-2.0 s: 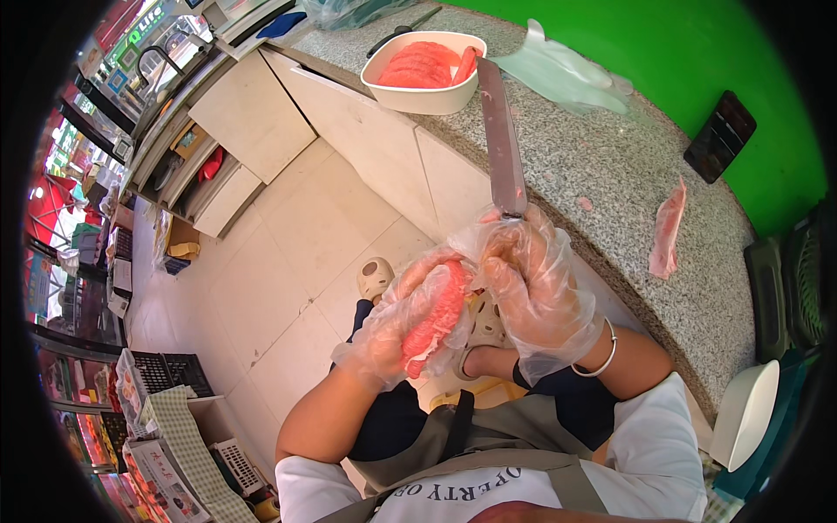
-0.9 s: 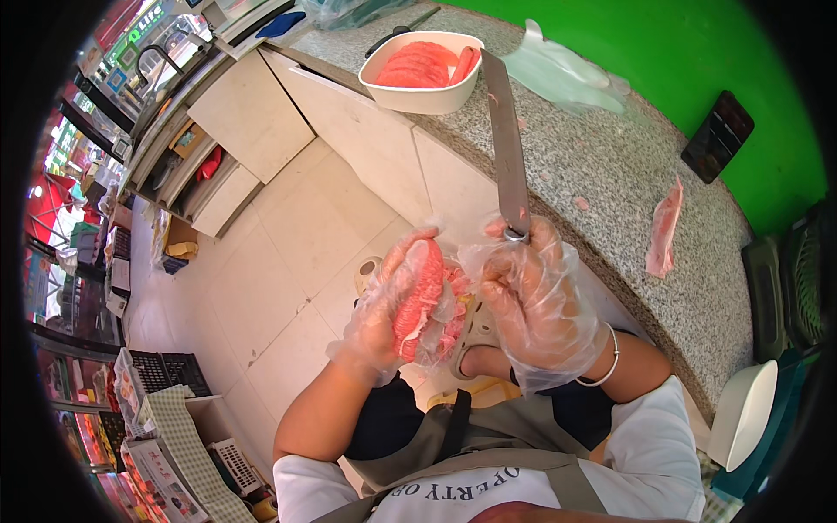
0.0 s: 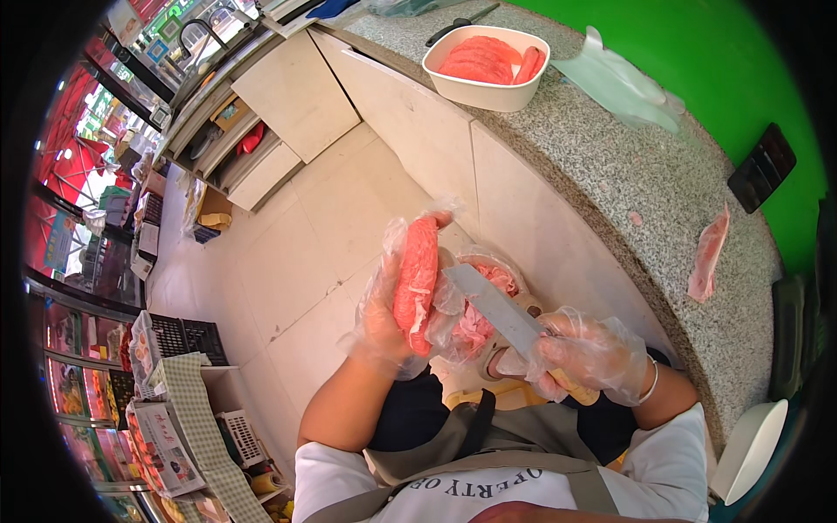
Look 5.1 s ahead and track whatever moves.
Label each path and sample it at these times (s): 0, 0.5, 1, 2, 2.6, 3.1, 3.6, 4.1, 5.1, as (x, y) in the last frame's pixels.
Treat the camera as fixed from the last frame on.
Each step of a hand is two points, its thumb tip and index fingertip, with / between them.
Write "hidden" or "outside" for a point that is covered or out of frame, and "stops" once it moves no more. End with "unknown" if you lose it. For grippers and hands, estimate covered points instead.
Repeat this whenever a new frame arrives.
peeled pink pomelo segment: (417, 281) (420, 288) (421, 290) (430, 289) (454, 286) (512, 298) (499, 294) (428, 277) (426, 279)
wooden-handled knife: (517, 327) (512, 335) (512, 336) (520, 332) (571, 276) (562, 266) (548, 290) (514, 304) (507, 316)
left hand: (378, 250)/(444, 217) (382, 249)/(448, 218) (382, 249)/(449, 220) (395, 268)/(448, 225) (430, 247)/(452, 220) (511, 273)/(498, 238) (488, 252)/(479, 232) (384, 233)/(447, 217) (382, 238)/(438, 212)
right hand: (540, 342)/(516, 361) (535, 348)/(519, 372) (538, 344)/(519, 373) (545, 352)/(550, 368) (550, 336)/(544, 299) (516, 335)/(531, 297) (518, 337)/(520, 303) (516, 353)/(520, 324) (525, 341)/(526, 347)

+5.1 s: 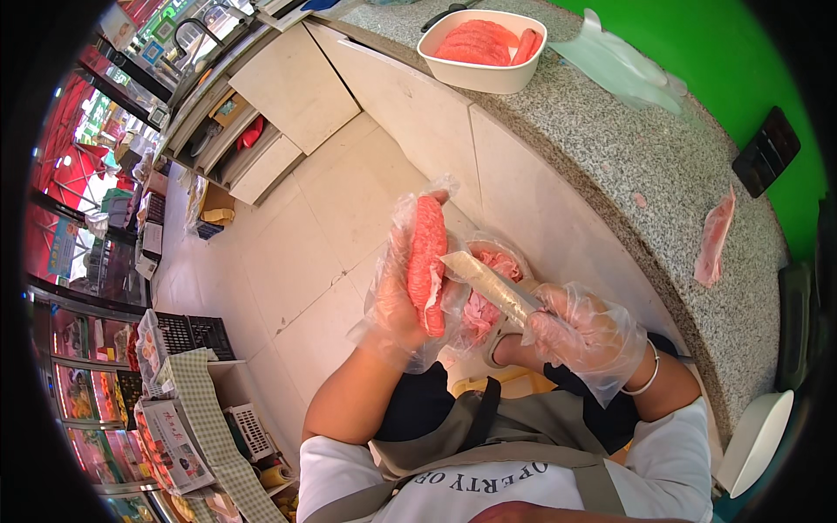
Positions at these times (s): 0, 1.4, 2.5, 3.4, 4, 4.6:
peeled pink pomelo segment: (426, 264) (510, 262) (495, 270) (419, 264) stops
wooden-handled knife: (510, 301) (560, 245) (583, 254) (502, 303) (507, 310) (508, 308)
left hand: (380, 223)/(437, 197) (529, 275)/(497, 216) (493, 233)/(483, 209) (381, 214)/(455, 200) (393, 216)/(460, 206) (394, 213)/(460, 204)
right hand: (529, 326)/(530, 332) (528, 289)/(517, 269) (547, 299)/(535, 287) (536, 319)/(528, 326) (538, 324)/(537, 339) (539, 324)/(548, 341)

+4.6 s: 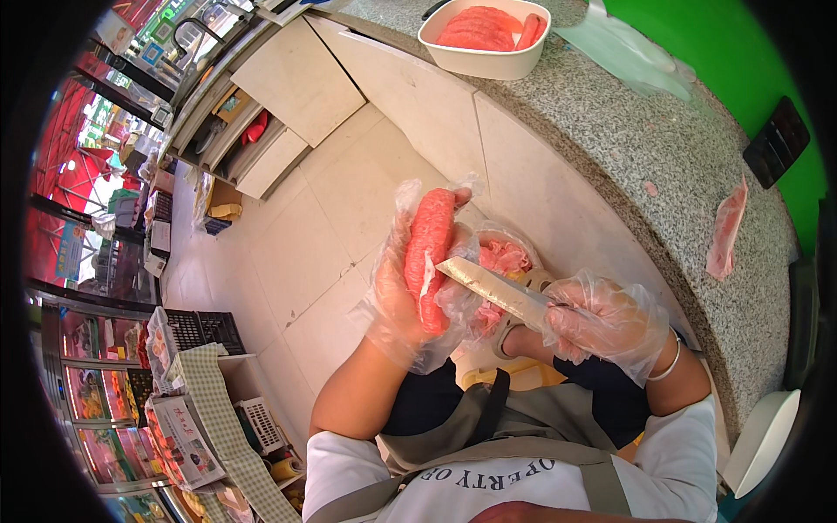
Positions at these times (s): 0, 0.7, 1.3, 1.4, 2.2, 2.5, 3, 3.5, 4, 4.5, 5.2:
left hand: (396, 204)/(465, 193) (393, 211)/(456, 193) (404, 214)/(465, 197) (399, 210)/(464, 195) (399, 211)/(456, 193) (398, 215)/(453, 191) (392, 215)/(448, 186) (390, 219)/(438, 188) (384, 220)/(435, 187) (396, 224)/(439, 189) (370, 225)/(416, 188)
right hand: (547, 317)/(557, 335) (544, 320)/(551, 340) (539, 325)/(553, 346) (535, 330)/(549, 352) (537, 332)/(545, 332) (541, 334)/(560, 340) (543, 326)/(549, 344) (545, 328)/(554, 346) (543, 328)/(546, 349) (531, 333)/(541, 357) (536, 332)/(542, 354)

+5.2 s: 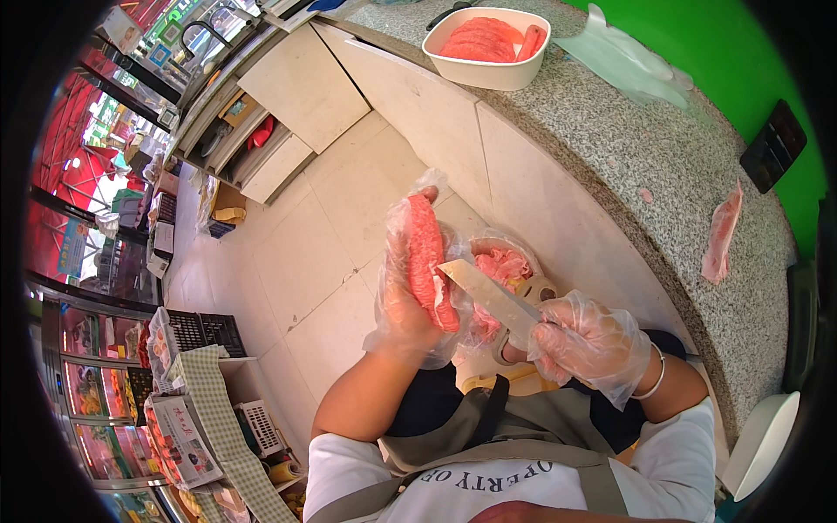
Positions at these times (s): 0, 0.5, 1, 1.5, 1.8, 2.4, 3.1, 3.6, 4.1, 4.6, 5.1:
wooden-handled knife: (510, 311) (508, 312) (512, 313) (515, 313) (514, 310) (508, 313) (494, 329) (509, 309) (513, 314) stops
left hand: (376, 229)/(420, 194) (381, 226)/(426, 192) (395, 230)/(436, 192) (398, 224)/(434, 194) (396, 229)/(435, 195) (399, 232)/(446, 199) (396, 221)/(439, 196) (380, 227)/(429, 192) (398, 227)/(437, 197) (403, 223)/(453, 200) (400, 223)/(449, 199)
right hand: (534, 334)/(540, 355) (531, 334)/(539, 356) (532, 334)/(545, 349) (531, 338)/(547, 349) (537, 332)/(544, 343) (533, 335)/(537, 341) (530, 348)/(541, 348) (530, 335)/(542, 347) (531, 341)/(544, 348) (537, 332)/(552, 346) (538, 336)/(556, 337)

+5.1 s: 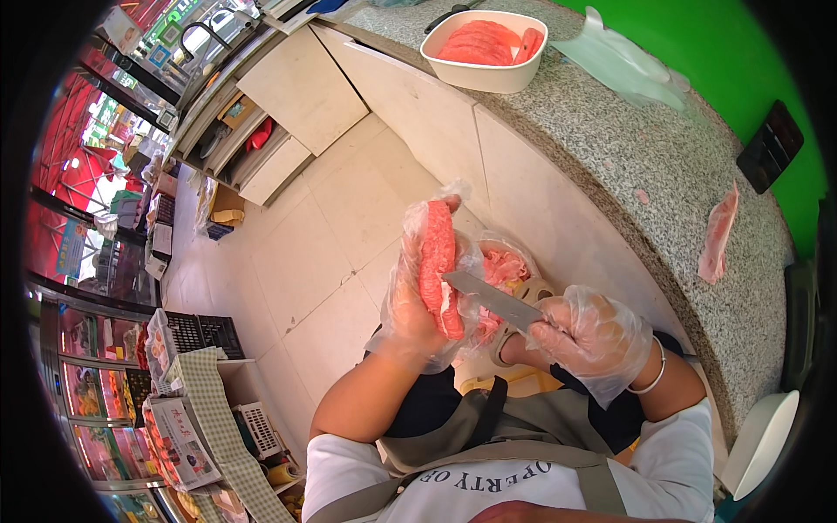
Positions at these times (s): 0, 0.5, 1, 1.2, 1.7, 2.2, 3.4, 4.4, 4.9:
peeled pink pomelo segment: (438, 268) (446, 267) (464, 259) (460, 257) (498, 272) (508, 253) (447, 257) (381, 244) (444, 250)
wooden-handled knife: (513, 311) (497, 352) (534, 262) (546, 210) (593, 233) (576, 262) (522, 241) (473, 318) (580, 261)
left hand: (397, 225)/(445, 201) (412, 228)/(461, 203) (440, 236)/(442, 205) (442, 236)/(439, 204) (493, 241)/(483, 213) (519, 249)/(491, 211) (407, 215)/(470, 195) (325, 222)/(361, 197) (390, 217)/(424, 184)
right hand: (534, 337)/(552, 338) (533, 350)/(526, 350) (536, 295)/(533, 254) (535, 279)/(527, 242) (530, 295)/(529, 267) (532, 293)/(538, 269) (532, 292)/(526, 276) (498, 363)/(490, 331) (521, 318)/(517, 291)

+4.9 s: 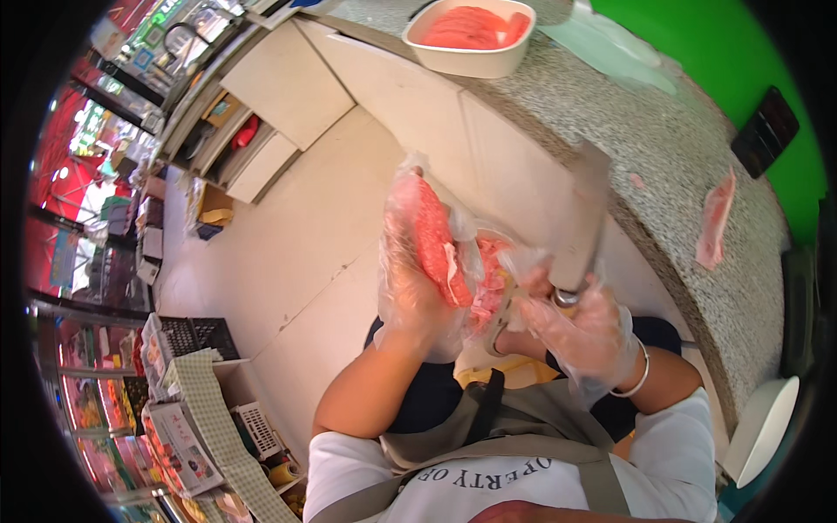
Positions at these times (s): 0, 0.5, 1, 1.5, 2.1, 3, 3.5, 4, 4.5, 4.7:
peeled pink pomelo segment: (434, 241) (505, 250) (496, 248) (471, 245) (489, 239) (399, 229) (486, 238) (490, 231) (426, 234) (391, 234)
wooden-handled knife: (575, 248) (557, 229) (535, 268) (544, 295) (524, 242) (480, 284) (527, 238) (513, 236) (505, 266) (472, 296)
left hand: (377, 209)/(412, 173) (504, 228)/(486, 187) (514, 235)/(486, 192) (449, 206)/(457, 181) (503, 225)/(462, 181) (347, 204)/(370, 168) (480, 216)/(456, 180) (510, 227)/(463, 178) (379, 197)/(405, 174) (338, 201)/(373, 187)
right hand: (516, 309)/(511, 282) (527, 289)/(523, 261) (517, 301)/(518, 288) (517, 310)/(518, 299) (513, 305)/(515, 282) (499, 330)/(494, 315) (512, 290)/(508, 271) (514, 308)/(521, 287) (510, 321)/(511, 295) (500, 340)/(501, 316)

